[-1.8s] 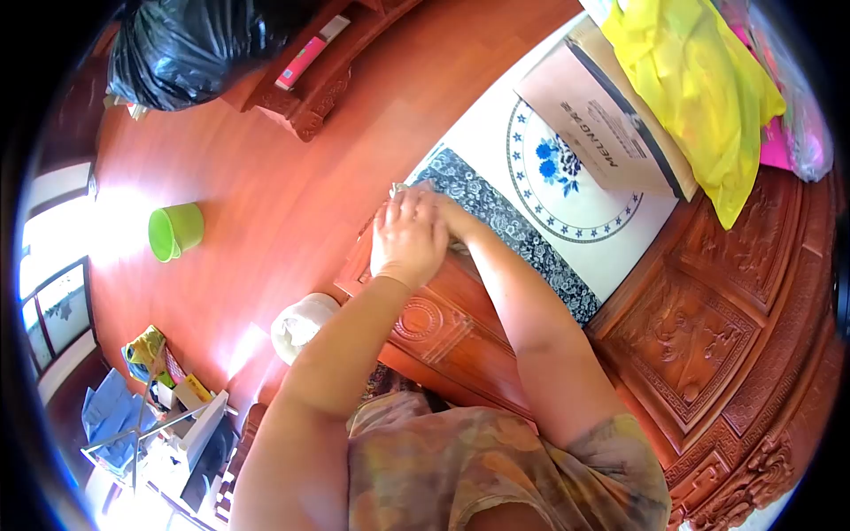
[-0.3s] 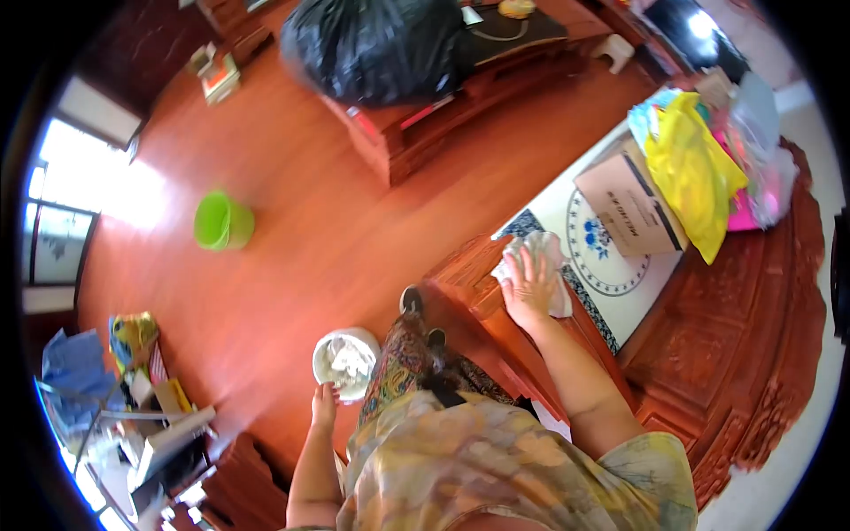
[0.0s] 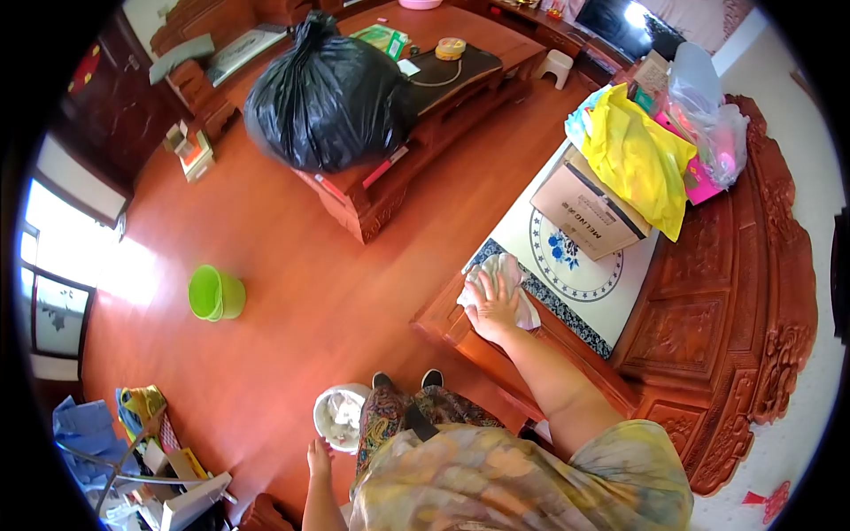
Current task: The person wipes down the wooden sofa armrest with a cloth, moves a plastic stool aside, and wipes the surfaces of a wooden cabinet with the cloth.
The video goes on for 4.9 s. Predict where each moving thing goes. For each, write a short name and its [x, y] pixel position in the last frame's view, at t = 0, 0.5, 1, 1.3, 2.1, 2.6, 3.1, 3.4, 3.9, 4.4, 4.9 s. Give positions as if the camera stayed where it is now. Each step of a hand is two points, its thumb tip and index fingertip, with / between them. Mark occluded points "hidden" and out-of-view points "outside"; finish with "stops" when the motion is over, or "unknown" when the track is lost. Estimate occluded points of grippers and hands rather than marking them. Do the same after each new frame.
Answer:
white cleaning cloth: [505, 288] [506, 289] [502, 299] [501, 317] [499, 321] [505, 298] stops
left hand: [319, 438]/[325, 437] [300, 427]/[305, 426] [250, 396]/[258, 400] [222, 325]/[230, 330] [376, 172]/[376, 175] [437, 129]/[434, 135] [441, 102]/[441, 108] [478, 84]/[474, 89] [523, 58]/[519, 62] [535, 41]/[535, 43] [544, 42]/[541, 44]
right hand: [469, 308]/[469, 283] [468, 310]/[469, 284] [462, 315]/[470, 288] [462, 318]/[485, 298] [463, 325]/[483, 301] [531, 206]/[533, 202] [538, 71]/[538, 70] [568, 82]/[569, 84] [593, 94]/[588, 102] [617, 85]/[612, 91] [615, 63]/[614, 67]

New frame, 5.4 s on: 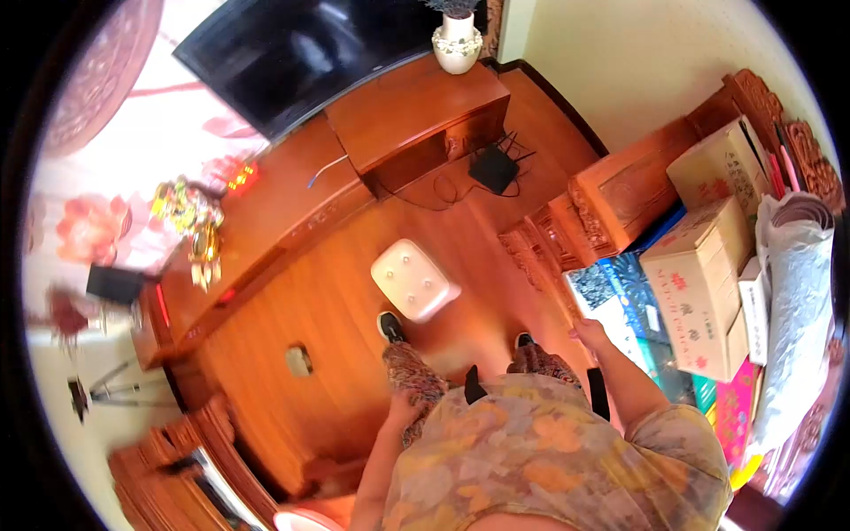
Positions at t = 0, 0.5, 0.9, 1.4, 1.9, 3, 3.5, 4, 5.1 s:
beige plastic stool: [414, 280] [414, 280] [414, 280] [411, 283] [442, 288] [613, 507] outside outside outside
left hand: [425, 404]/[417, 391] [338, 366]/[340, 349] [352, 359]/[352, 337] [347, 353]/[347, 330] [348, 349]/[349, 331] unknown
right hand: [571, 324]/[569, 331] [472, 344]/[472, 343] [441, 323]/[437, 328] [448, 304]/[438, 307] [442, 275]/[434, 285] [613, 511]/[597, 516] outside outside outside

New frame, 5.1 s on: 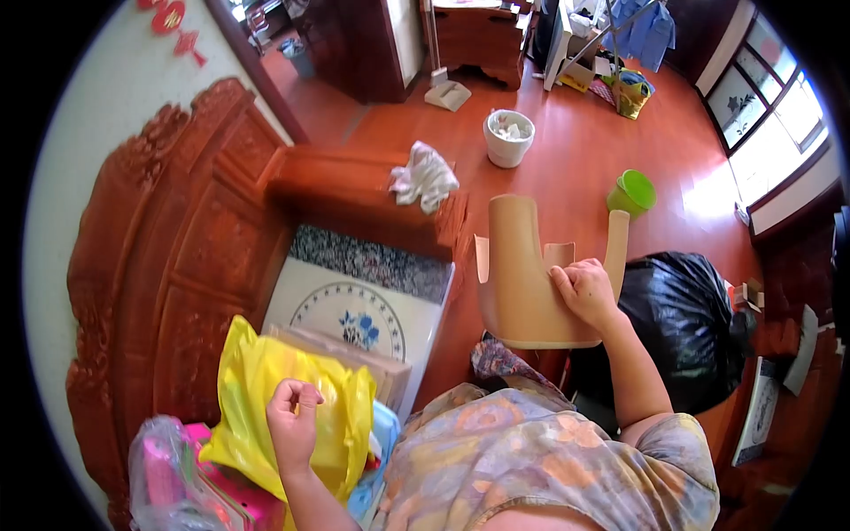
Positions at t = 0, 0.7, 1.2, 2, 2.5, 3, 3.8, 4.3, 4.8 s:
beige plastic stool: [542, 281] [601, 187] [599, 159] [517, 65] [430, 62] [364, 103] [378, 140] [411, 147] [423, 167]
left hand: [310, 384]/[310, 399] [445, 189]/[428, 166] [442, 169]/[405, 154] [441, 158]/[407, 150] [429, 113]/[406, 113] [437, 122]/[434, 137] [440, 76]/[442, 77] [427, 147]/[427, 151] [416, 161]/[415, 165]
right hand: [554, 270]/[566, 285] [606, 184]/[612, 201] [608, 151]/[613, 165] [521, 58]/[529, 65] [427, 59]/[435, 61] [372, 96]/[375, 97] [382, 138]/[386, 137] [408, 156]/[410, 153] [413, 165]/[411, 166]

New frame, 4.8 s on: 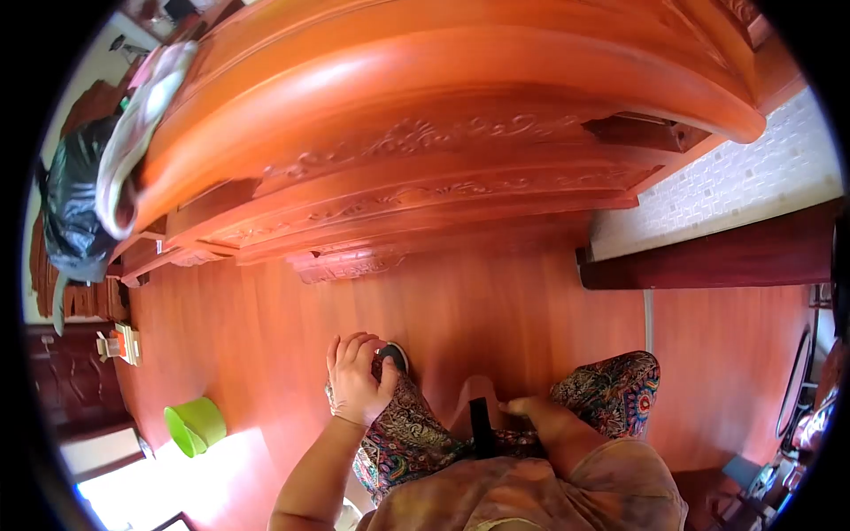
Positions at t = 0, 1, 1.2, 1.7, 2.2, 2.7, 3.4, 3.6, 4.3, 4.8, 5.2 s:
white cleaning cloth: [137, 133] [124, 129] [125, 131] [334, 344] [388, 351] [376, 334] [685, 235] hidden hidden hidden hidden
left hand: [386, 360]/[381, 347] [346, 434]/[336, 427] [344, 437]/[337, 432] [280, 437]/[253, 397] [304, 424]/[281, 387] [295, 348]/[346, 327] [442, 61]/outside outside outside outside outside
right hand: [497, 405]/[506, 405] [114, 202]/[71, 169] [109, 216]/[83, 194] [259, 348]/[252, 343] [385, 345]/[341, 361] [504, 409]/[505, 364] [758, 276]/[762, 224] unknown

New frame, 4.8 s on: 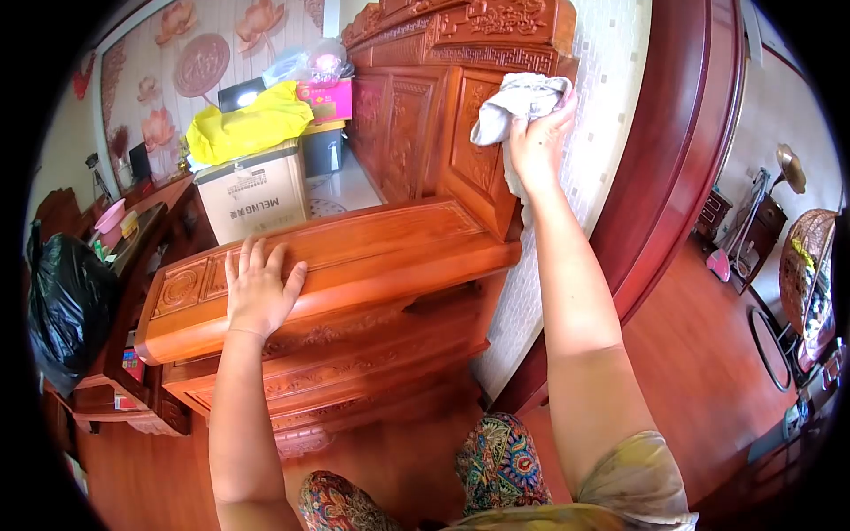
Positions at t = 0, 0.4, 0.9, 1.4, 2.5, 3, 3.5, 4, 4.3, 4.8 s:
white cleaning cloth: [518, 106] [511, 209] [548, 157] [488, 153] [508, 138] [479, 130] [472, 116] [473, 122] [467, 185] [510, 239]
right hand: [517, 116]/[578, 93] [511, 216]/[551, 182] [480, 160]/[473, 137] [492, 139]/[482, 119] [477, 137]/[462, 120] [449, 133]/[445, 106] [452, 107]/[453, 88] [450, 107]/[453, 95] [437, 173]/[435, 166] [472, 230]/[472, 226]

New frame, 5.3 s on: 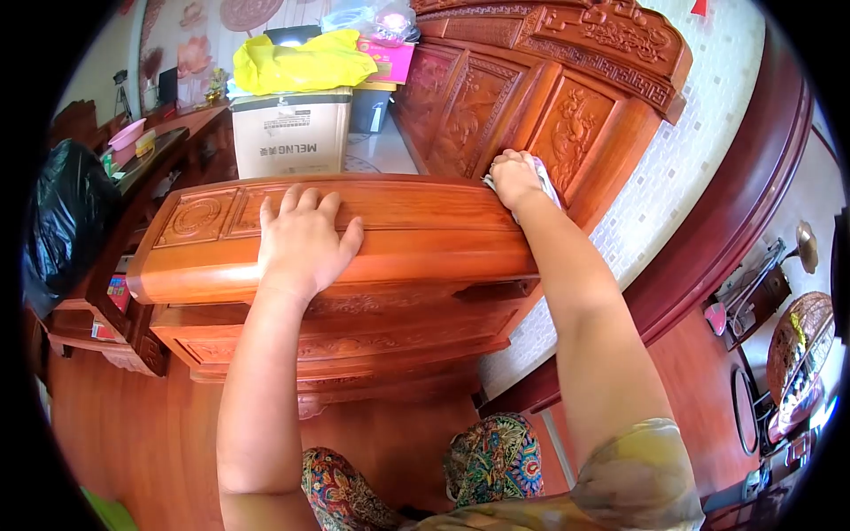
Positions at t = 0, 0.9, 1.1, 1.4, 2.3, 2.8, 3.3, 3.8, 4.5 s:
white cleaning cloth: [531, 177] [523, 219] [543, 211] [590, 120] [543, 189] [536, 190] [618, 252] [594, 238] [599, 219]
right hand: [497, 180]/[498, 179] [519, 214]/[505, 188] [546, 194]/[537, 186] [593, 117]/[576, 94] [516, 167]/[514, 159] [546, 216]/[539, 200] [643, 257]/[648, 227] [582, 235]/[617, 231] [580, 222]/[620, 222]

